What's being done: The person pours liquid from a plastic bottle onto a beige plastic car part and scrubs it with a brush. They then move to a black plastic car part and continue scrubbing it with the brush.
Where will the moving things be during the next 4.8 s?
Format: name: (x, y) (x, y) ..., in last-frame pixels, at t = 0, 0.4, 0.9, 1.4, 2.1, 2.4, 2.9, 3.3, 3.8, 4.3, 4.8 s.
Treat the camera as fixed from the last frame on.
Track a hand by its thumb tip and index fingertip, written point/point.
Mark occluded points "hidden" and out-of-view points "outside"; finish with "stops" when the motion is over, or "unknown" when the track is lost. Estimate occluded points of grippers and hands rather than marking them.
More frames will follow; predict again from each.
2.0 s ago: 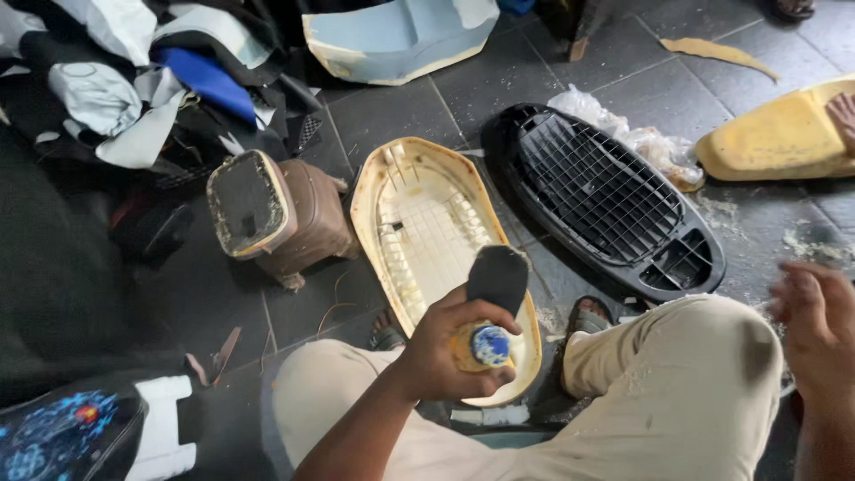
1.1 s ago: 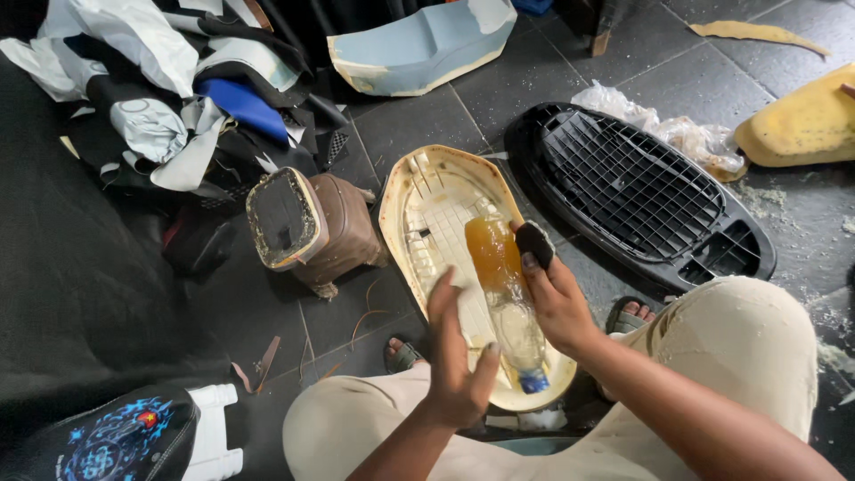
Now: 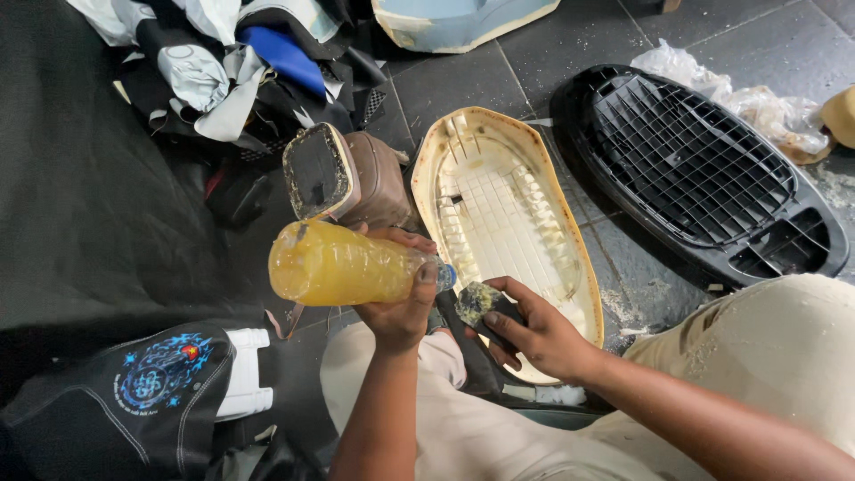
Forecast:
plastic bottle of yellow liquid with blue cap: (350, 267) (371, 231) (324, 234) (291, 262) (302, 225) (329, 308) (364, 328) (367, 318) stops
small black scrubbing tool: (486, 309) (509, 294) (467, 303) (440, 317) (469, 206) (459, 158) (447, 131) (435, 140) (436, 140) (425, 153) (415, 190)
left hand: (433, 266)/(360, 224) (441, 246)/(380, 192) (371, 245)/(345, 207) (341, 272)/(318, 233) (301, 214)/(309, 220) (318, 301)/(332, 301) (354, 320)/(366, 319) (357, 312)/(369, 313) stops
right hand: (486, 315)/(474, 290) (514, 301)/(494, 277) (470, 306)/(455, 302) (443, 325)/(433, 319) (482, 215)/(474, 191) (464, 158)/(458, 152) (455, 132)/(446, 124) (444, 139)/(432, 136) (444, 140)/(434, 136) (431, 150)/(421, 151) (421, 184)/(412, 188)

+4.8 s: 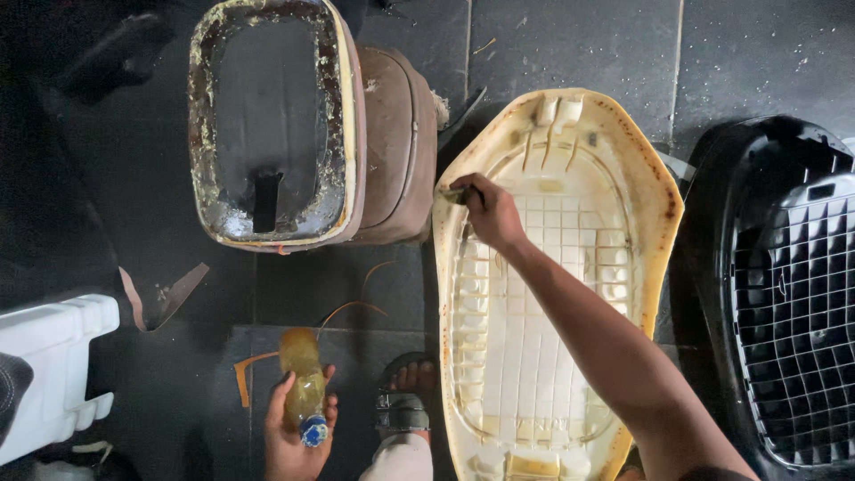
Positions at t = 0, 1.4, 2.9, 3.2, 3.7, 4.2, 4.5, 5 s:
plastic bottle of yellow liquid with blue cap: (303, 382) (309, 382) (310, 383) (309, 379) (267, 351) (283, 364) (292, 360) (305, 338)
small black scrubbing tool: (458, 195) (492, 187) (455, 219) (510, 267) (422, 383) (407, 378) (413, 386) (422, 388)
beige seat-shaped part: (550, 291) (555, 289) (546, 287) (582, 306) (592, 294) stops
left hand: (289, 375)/(315, 363) (297, 375)/(316, 362) (296, 375)/(317, 363) (296, 373)/(318, 361) (346, 366)/(261, 344) (367, 357)/(316, 325) (369, 357)/(306, 316) (354, 336)/(310, 306)
right hand: (472, 190)/(454, 187) (501, 188)/(487, 177) (481, 228)/(461, 222) (521, 283)/(506, 271) (438, 401)/(428, 395) (412, 394)/(397, 380) (417, 408)/(398, 377) (424, 407)/(404, 378)

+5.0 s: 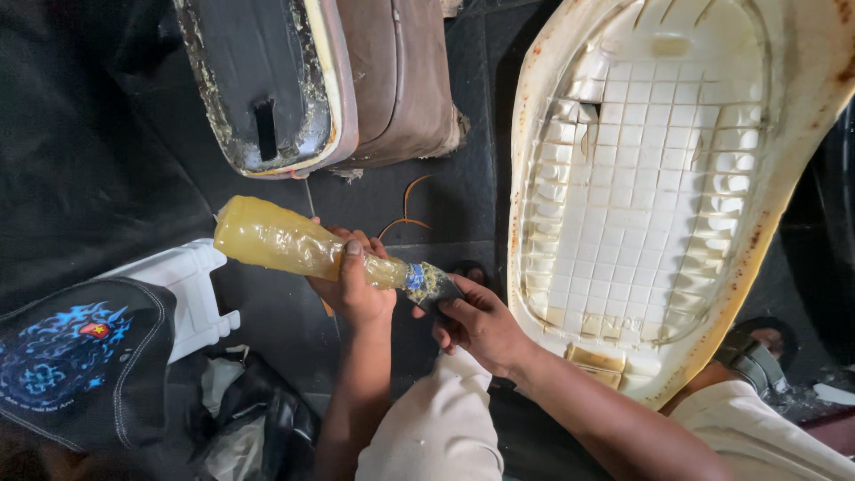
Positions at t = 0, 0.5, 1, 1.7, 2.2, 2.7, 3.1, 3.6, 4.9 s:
plastic bottle of yellow liquid with blue cap: (313, 250) (356, 269) (353, 268) (355, 273) (320, 256) stops
small black scrubbing tool: (440, 289) (563, 115) (525, 138) (522, 139) (454, 292) (527, 189) (523, 278) (514, 227) (522, 179)
left hand: (356, 244)/(315, 223) (369, 261)/(358, 244) (369, 262)/(357, 244) (370, 268)/(360, 249) (353, 247)/(337, 233) (362, 253)/(358, 244) (353, 251)/(356, 240) (350, 250)/(355, 240) (350, 255)/(327, 240)
right hand: (443, 305)/(422, 281) (567, 131)/(553, 103) (536, 150)/(512, 136) (529, 156)/(515, 139) (456, 298)/(448, 310) (528, 198)/(525, 186) (511, 290)/(516, 277) (516, 243)/(513, 220) (531, 187)/(526, 182)

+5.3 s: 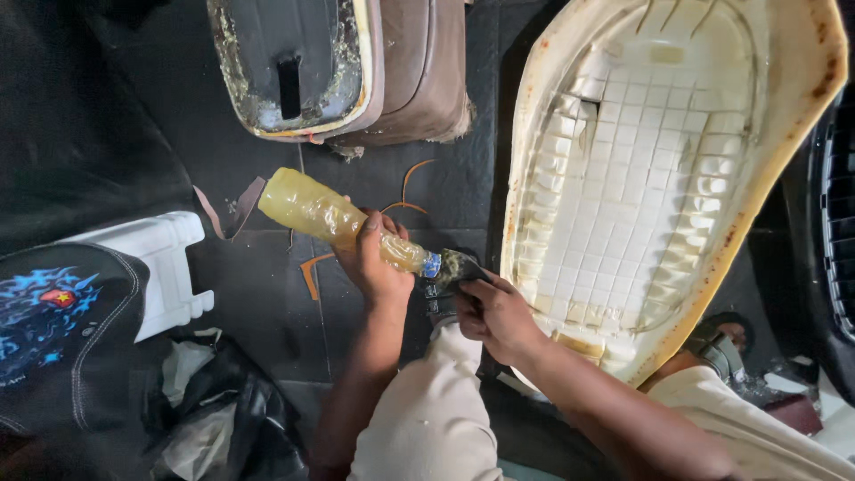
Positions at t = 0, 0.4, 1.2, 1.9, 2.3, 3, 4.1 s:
plastic bottle of yellow liquid with blue cap: (342, 224) (316, 244) (314, 250) (319, 238) (333, 257) (342, 277) (319, 295)
small black scrubbing tool: (462, 271) (522, 256) (504, 368) (501, 273) (513, 372) (525, 353) (544, 391)
left hand: (373, 211)/(358, 207) (347, 232)/(348, 227) (335, 236)/(342, 228) (360, 243)/(335, 236) (363, 250)/(366, 239) (373, 272)/(372, 261) (353, 288)/(346, 276)
right hand: (466, 288)/(463, 289) (533, 261)/(523, 267) (515, 374)/(513, 357) (511, 306)/(513, 314) (521, 375)/(521, 368) (539, 368)/(535, 360) (556, 405)/(545, 389)

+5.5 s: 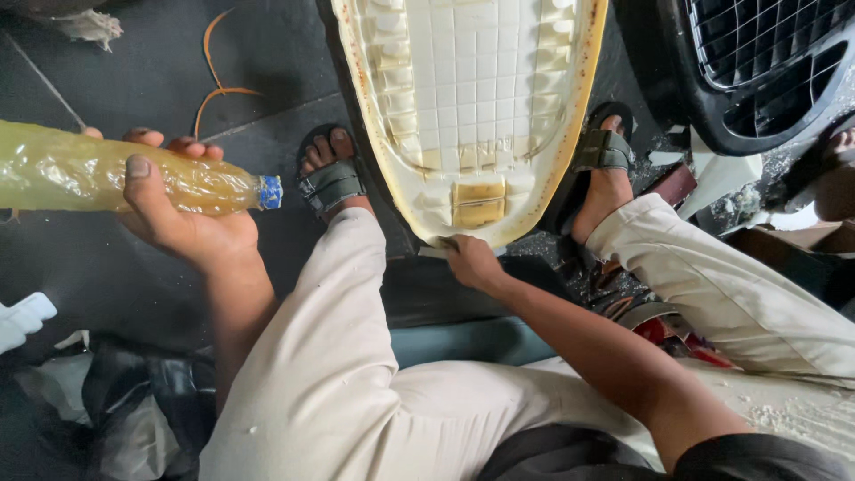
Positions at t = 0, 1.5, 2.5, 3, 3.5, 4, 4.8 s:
plastic bottle of yellow liquid with blue cap: (114, 174) (59, 171) (121, 143) (132, 136) (120, 143) hidden hidden
small black scrubbing tool: (448, 243) (403, 212) (433, 249) (404, 232) (414, 238) (420, 138) (712, 156)
left hand: (139, 164)/(89, 136) (113, 159)/(120, 139) (149, 139)/(114, 110) (166, 137)/(130, 107) (157, 136)/(119, 107) unknown
right hand: (453, 249)/(453, 244) (404, 224)/(413, 243) (452, 265)/(445, 250) (416, 254)/(405, 225) (425, 257)/(416, 226) (435, 156)/(390, 190) (718, 162)/(689, 171)

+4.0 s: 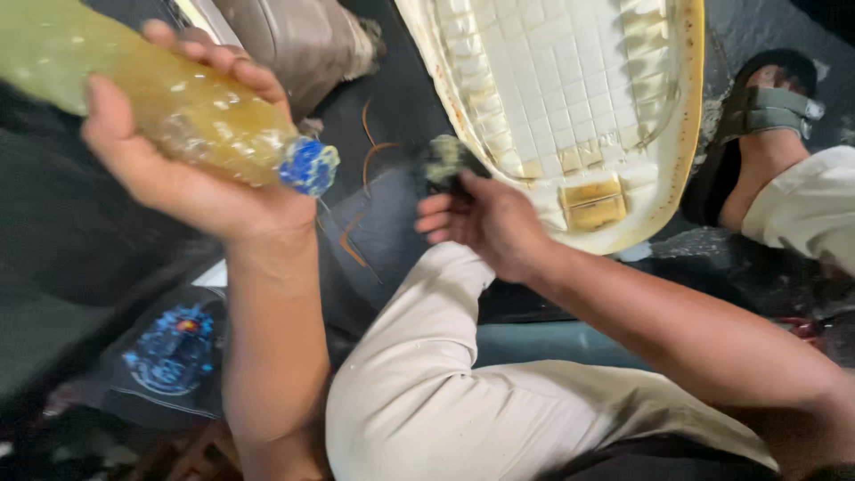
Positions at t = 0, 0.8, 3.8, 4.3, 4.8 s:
plastic bottle of yellow liquid with blue cap: (160, 100) (335, 118) (455, 104) (439, 104) (384, 92)
small black scrubbing tool: (449, 167) (616, 123) (681, 108) (682, 172) (666, 44)
left hand: (113, 105)/(168, 49) (369, 113)/(333, 45) (417, 96)/(411, 85) (410, 90)/(402, 83) (383, 81)/(403, 66)
right hand: (465, 176)/(433, 207) (627, 126)/(598, 141) (699, 108)/(680, 93) (707, 177)/(680, 153) (694, 52)/(682, 33)

